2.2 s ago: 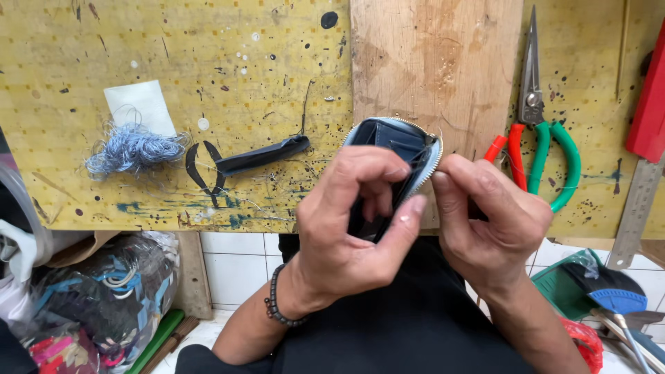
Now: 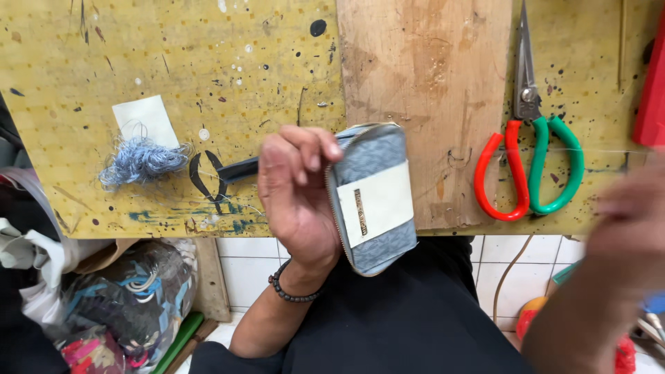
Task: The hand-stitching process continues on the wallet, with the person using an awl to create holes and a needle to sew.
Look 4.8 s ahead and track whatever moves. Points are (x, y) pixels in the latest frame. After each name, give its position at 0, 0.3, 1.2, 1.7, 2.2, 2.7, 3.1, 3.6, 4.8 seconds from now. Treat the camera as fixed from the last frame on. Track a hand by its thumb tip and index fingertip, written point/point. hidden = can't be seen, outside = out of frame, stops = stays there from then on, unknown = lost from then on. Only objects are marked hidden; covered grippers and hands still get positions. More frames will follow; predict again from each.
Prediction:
blue-grey zip wallet: (374, 199) (382, 202) (383, 191) (382, 190) (374, 187) (380, 165) (395, 197) (414, 200) (398, 195)
wooden-handled awl: hidden (437, 183) (441, 190) (457, 162) (420, 197) (452, 203) (478, 186) (490, 180) (474, 208)
needle with pale thread: hidden (414, 155) (383, 168) (348, 165) (463, 136) (453, 136) (387, 189) (388, 180) (469, 134)
left hand: (278, 157)/(302, 191) (283, 148)/(309, 164) (353, 160)/(351, 150) (364, 179)/(351, 149) (364, 183)/(355, 158) (401, 194)/(406, 169) (371, 204)/(342, 219) (394, 213)/(403, 203) (383, 185)/(374, 155)

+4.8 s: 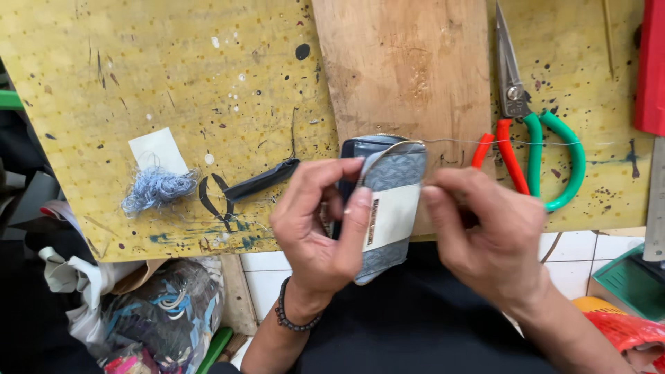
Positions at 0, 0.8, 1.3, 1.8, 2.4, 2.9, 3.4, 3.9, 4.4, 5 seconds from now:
blue-grey zip wallet: (384, 206) (383, 203) (387, 206) (385, 210) (383, 208) (385, 207) (383, 207) (378, 202) (385, 191) (384, 209)
wooden-handled awl: (465, 213) (474, 219) (480, 223) (457, 215) (433, 206) (439, 217) (430, 221) (420, 225) (435, 209) (424, 193)
needle with pale thread: (447, 141) (400, 205) (406, 203) (610, 104) (410, 187) (385, 195) (349, 193) (362, 203) (441, 146) (357, 206)
left hand: (369, 197)/(358, 169) (359, 182)/(359, 172) (357, 185)/(354, 198) (302, 186)/(319, 214) (339, 188)/(345, 178) (353, 191)/(351, 183) (364, 210)/(348, 182) (369, 216)/(357, 192) (390, 220)/(388, 188) (345, 214)/(349, 208)
right hand: (430, 196)/(432, 195) (404, 195)/(393, 183) (467, 253)/(432, 216) (655, 205)/(650, 165) (398, 190)/(402, 189) (396, 202)/(399, 202) (436, 195)/(422, 160) (394, 221)/(383, 203) (408, 202)/(408, 200) (410, 196)/(410, 194)

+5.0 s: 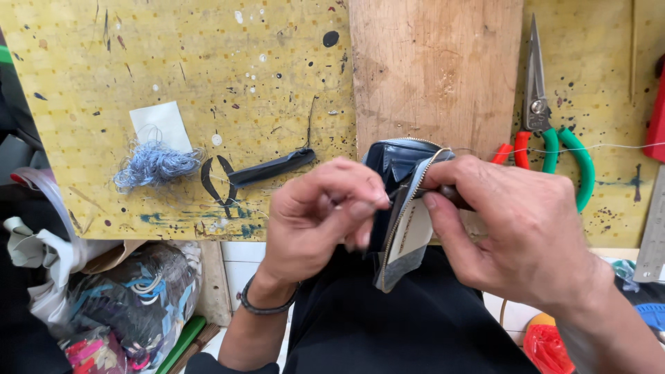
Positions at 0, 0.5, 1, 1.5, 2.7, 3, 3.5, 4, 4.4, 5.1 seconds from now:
wooden-handled awl: (449, 195) (454, 206) (455, 215) (455, 222) hidden hidden hidden hidden hidden hidden
needle with pale thread: (384, 202) (399, 189) (395, 184) (405, 197) (402, 175) (401, 177) (476, 204) (585, 140) (413, 181) (398, 188)
left hand: (371, 209)/(376, 204) (389, 206)/(390, 190) (386, 219)/(377, 189) (387, 207)/(378, 192) (384, 190)/(385, 189) (381, 194)/(386, 188) (385, 188)/(362, 218) (327, 167)/(344, 188) (378, 184)/(381, 173) (383, 190)/(382, 179)
right hand: (434, 198)/(435, 195) (424, 195)/(427, 194) (414, 189)/(413, 186) (418, 218)/(425, 209) (451, 203)/(419, 175) (444, 203)/(413, 182) (582, 216)/(592, 231) (523, 176)/(534, 167) (420, 183)/(423, 184) (416, 191)/(416, 189)

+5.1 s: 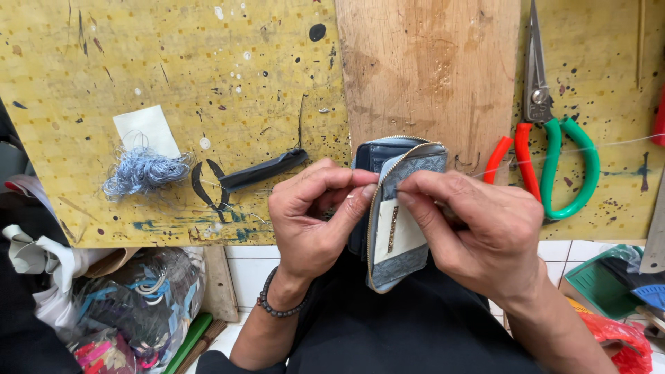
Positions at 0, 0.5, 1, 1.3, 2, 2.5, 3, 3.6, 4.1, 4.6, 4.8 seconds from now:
blue-grey zip wallet: (397, 210) (393, 212) (389, 207) (375, 196) (439, 206) (435, 207) (424, 207) (418, 212) (411, 212) stops
wooden-handled awl: hidden (427, 232) (470, 225) (509, 225) (524, 193) (516, 195) (519, 194) (519, 194) (507, 195) stops
needle with pale thread: (391, 191) (378, 202) (376, 198) (417, 220) (453, 182) (449, 189) (438, 190) (445, 182) (440, 187) (422, 187) (428, 187)
left hand: (375, 193)/(374, 182) (382, 225)/(382, 217) (382, 230)/(378, 206) (426, 247)/(414, 235) (444, 166)/(459, 145) (426, 157)/(441, 121) (429, 153)/(431, 157) (436, 145)/(450, 132) (434, 148)/(450, 128) (416, 163)/(434, 150) (423, 173)/(438, 152)
right hand: (410, 194)/(410, 193) (399, 212)/(400, 206) (430, 217)/(438, 191) (457, 208)/(456, 202) (478, 182)/(488, 169) (474, 182)/(482, 173) (472, 181)/(482, 170) (471, 183)/(482, 177) (463, 184)/(471, 176) stops

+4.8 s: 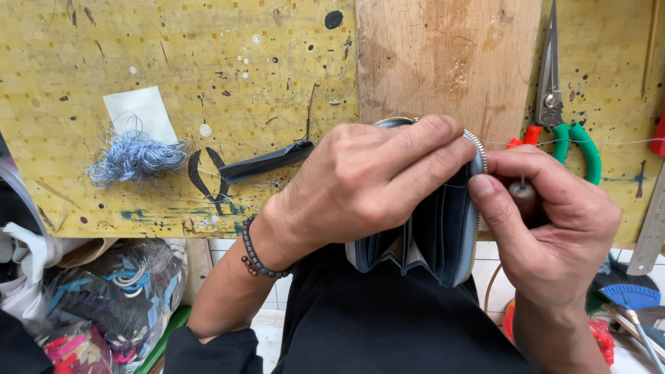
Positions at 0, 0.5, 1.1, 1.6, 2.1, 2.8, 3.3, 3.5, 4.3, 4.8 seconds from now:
blue-grey zip wallet: (418, 208) (417, 209) (424, 211) (432, 204) (429, 214) (438, 209) (460, 210) (417, 205) (400, 208) (410, 215)
wooden-handled awl: (522, 196) (521, 192) (519, 197) (532, 189) (529, 192) (542, 184) (548, 197) (530, 204) (462, 218) (492, 216)
needle with pale thread: (453, 184) (444, 177) (466, 174) (455, 184) (486, 166) (447, 177) (452, 188) (210, 159) (395, 207) (463, 181)
left hand: (450, 169)/(464, 148) (441, 150)/(451, 133) (466, 174)/(471, 149) (446, 167)/(457, 155) (483, 148)/(479, 137) (461, 138)/(457, 144) (444, 163)/(456, 150) (231, 141)/(214, 155) (406, 225)/(400, 181) (422, 160)/(419, 174)
right hand: (477, 183)/(483, 177) (478, 180)/(483, 171) (477, 183)/(486, 174) (488, 174)/(495, 165) (487, 177)/(491, 167) (503, 173)/(504, 168) (508, 188)/(511, 177) (490, 193)/(495, 188) (430, 198)/(436, 179) (451, 189)/(460, 177)

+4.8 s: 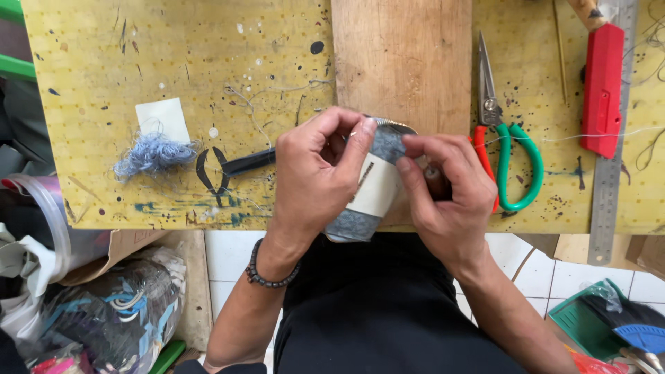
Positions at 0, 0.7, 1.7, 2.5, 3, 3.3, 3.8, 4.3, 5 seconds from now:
blue-grey zip wallet: (369, 179) (362, 173) (380, 161) (378, 161) (380, 143) (377, 146) (385, 173) (386, 157) (344, 137)
wooden-handled awl: (436, 181) (434, 139) (440, 124) (421, 183) (435, 188) (444, 188) (460, 174) (476, 188) (479, 193)
needle with pale thread: (400, 140) (388, 114) (396, 120) (280, 65) (280, 65) (280, 65) (368, 166) (393, 138) (430, 165)
left hand: (370, 126)/(371, 140) (374, 143)/(372, 142) (389, 163)/(391, 147) (377, 164)/(376, 143) (391, 173)/(395, 151) (401, 181)/(411, 155) (362, 171)/(374, 176) (391, 188)/(403, 177) (384, 172)/(379, 141)
right hand: (404, 161)/(408, 149) (404, 128)/(403, 141) (404, 135)/(408, 142) (401, 176)/(397, 163) (415, 178)/(406, 169) (423, 180)/(418, 183) (433, 178)/(433, 177) (457, 188)/(463, 183) (463, 173)/(460, 172)

